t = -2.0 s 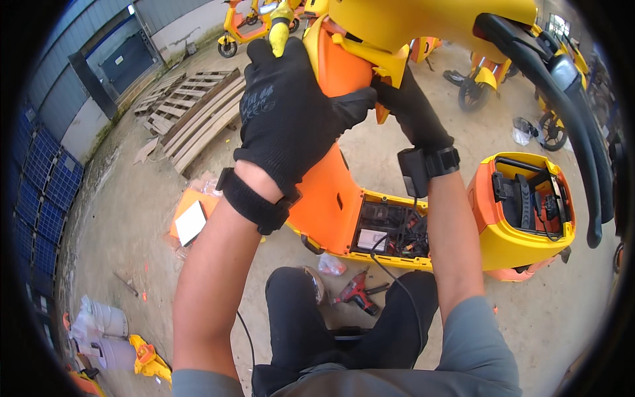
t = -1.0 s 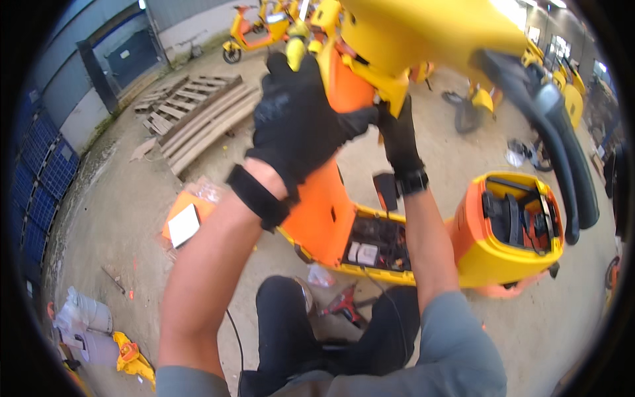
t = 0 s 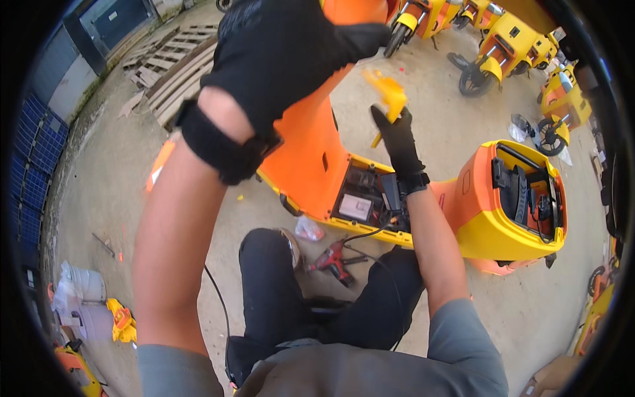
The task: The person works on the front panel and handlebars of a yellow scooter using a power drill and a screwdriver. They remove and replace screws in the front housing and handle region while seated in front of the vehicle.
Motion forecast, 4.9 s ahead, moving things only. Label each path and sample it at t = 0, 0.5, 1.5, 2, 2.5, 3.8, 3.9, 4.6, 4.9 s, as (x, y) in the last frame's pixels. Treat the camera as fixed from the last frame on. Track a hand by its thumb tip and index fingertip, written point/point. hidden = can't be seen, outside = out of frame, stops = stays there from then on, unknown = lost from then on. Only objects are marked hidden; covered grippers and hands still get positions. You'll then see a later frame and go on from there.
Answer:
yellow-handled screwdriver: (208, 44) (166, 151) (348, 194) (345, 216) (345, 216) hidden hidden hidden hidden
small yellow plastic cover: (389, 95) (377, 187) (384, 189) (384, 189) (384, 189) hidden hidden hidden hidden
red cordless power drill: (331, 261) (331, 261) (331, 261) (331, 261) (336, 259) (255, 260) (256, 262) (267, 271) (263, 268)
left hand: (370, 24)/outside (165, 208)/(172, 185) (208, 259)/(209, 256) (264, 262)/(266, 262) (272, 256)/(276, 259) (265, 269)/(264, 254) (266, 272)/(265, 256) (274, 276)/(276, 266) (269, 272)/(267, 265)
right hand: (373, 112)/(388, 103) (375, 203)/(393, 173) (352, 202)/(358, 192) (329, 271)/(343, 259) (332, 278)/(348, 266) (266, 246)/(264, 250) (267, 248)/(265, 252) (274, 254)/(273, 257) (293, 241)/(293, 243)

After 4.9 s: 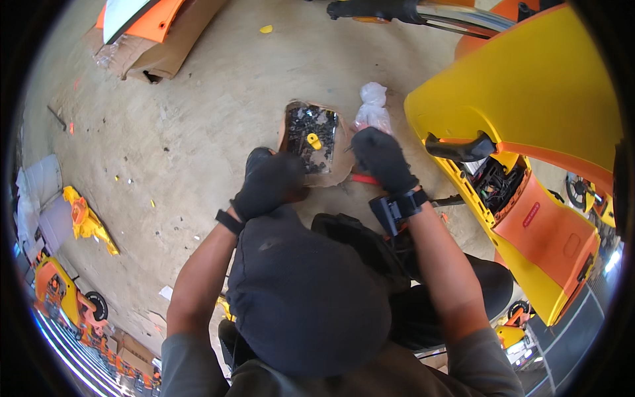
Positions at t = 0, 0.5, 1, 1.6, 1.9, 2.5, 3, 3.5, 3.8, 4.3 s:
red cordless power drill: (294, 185) (278, 191) (273, 190) (278, 190) (276, 189) (280, 188) (282, 188) (283, 187) (263, 192) (261, 183)
metal driver bit: hidden hidden hidden hidden hidden (286, 165) (281, 165) (270, 151) (264, 144) hidden
left hand: (298, 187)/(298, 174) (271, 173)/(278, 175) (268, 176)/(277, 176) (275, 177)/(280, 179) (272, 174)/(276, 176) (277, 176)/(280, 177) (282, 179)/(284, 174) (282, 177)/(283, 176) (263, 157)/(273, 156) (256, 145)/(270, 135)
right hand: (356, 145)/(353, 147) (330, 163)/(330, 161) (325, 141)/(325, 125) (324, 144)/(317, 136) (324, 148)/(320, 137) (300, 161)/(298, 157) (293, 159)/(288, 156) (291, 167)/(285, 155) (287, 208)/(279, 176) (282, 198)/(284, 171)

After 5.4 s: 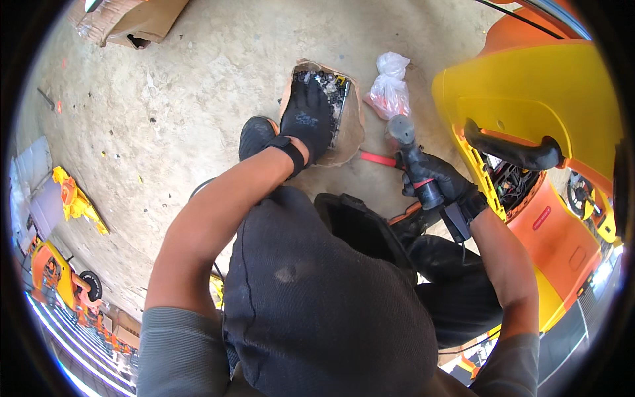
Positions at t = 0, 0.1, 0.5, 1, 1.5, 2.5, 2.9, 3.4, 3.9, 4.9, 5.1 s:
red cordless power drill: (414, 159) (417, 159) (414, 157) (403, 175) (417, 156) stops
left hand: (326, 127)/(327, 94) (328, 132)/(330, 103) (322, 132)/(324, 105) (326, 124)/(321, 94) (329, 154)/(333, 136) (341, 162)/(323, 159) (347, 160)/(328, 141) (349, 187)/(328, 165) (352, 171)/(321, 156) (334, 156)/(336, 141) (342, 174)/(341, 162)
right hand: (414, 166)/(402, 161) (418, 164)/(404, 158) (416, 173)/(411, 166) (418, 195)/(413, 166) (418, 176)/(419, 158) stops

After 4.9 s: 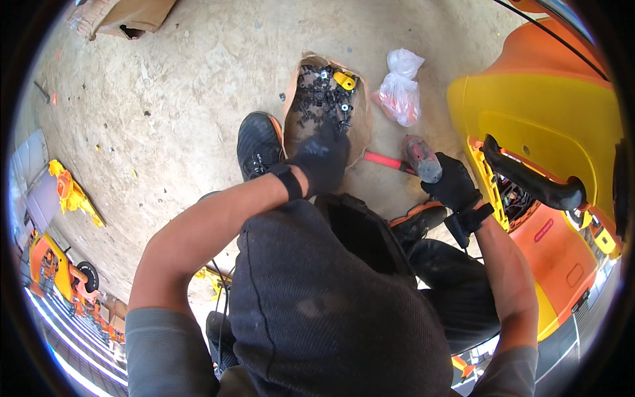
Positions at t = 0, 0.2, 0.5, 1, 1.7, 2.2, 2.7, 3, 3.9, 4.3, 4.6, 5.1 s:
left hand: (337, 156)/(340, 140) (345, 175)/(345, 161) (338, 178)/(337, 168) (343, 170)/(328, 139) (338, 195)/(328, 163) (354, 167)/(337, 134) (342, 207)/(323, 162) (345, 202)/(324, 161) (335, 183)/(321, 143) (332, 187)/(312, 151) (324, 198)/(306, 157) (324, 198)/(310, 156)

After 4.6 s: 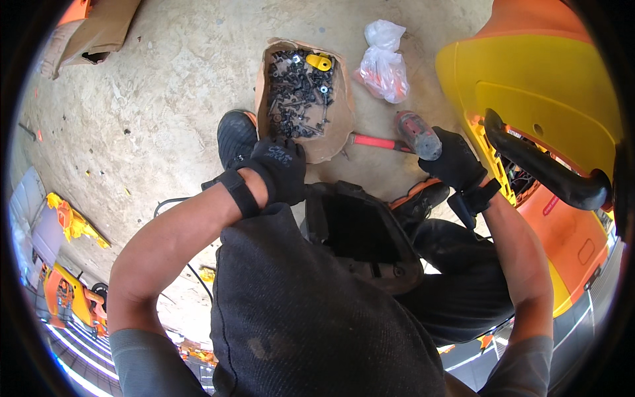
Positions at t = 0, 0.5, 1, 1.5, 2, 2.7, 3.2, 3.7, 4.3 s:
left hand: (316, 190)/(293, 149) (316, 190)/(297, 148) (315, 190)/(297, 148) (338, 138)/(336, 96) (324, 171)/(309, 143) (333, 157)/(312, 126) (339, 160)/(335, 128) (307, 102)/(307, 98) (308, 99)/(309, 96)

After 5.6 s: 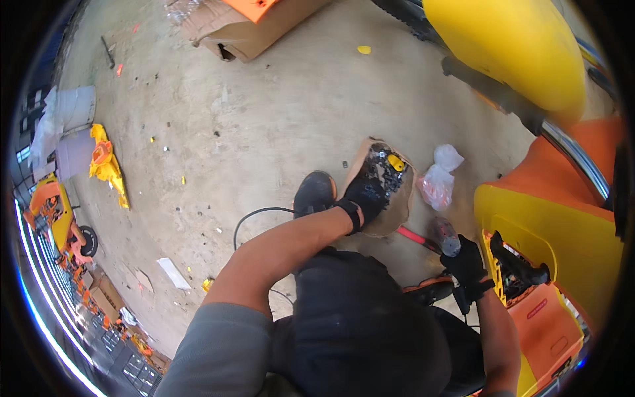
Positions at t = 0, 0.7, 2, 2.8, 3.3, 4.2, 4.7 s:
left hand: (370, 159)/(390, 156) (393, 182)/(399, 174) unknown
right hand: (442, 257)/(449, 246) (448, 245)/(455, 237) unknown

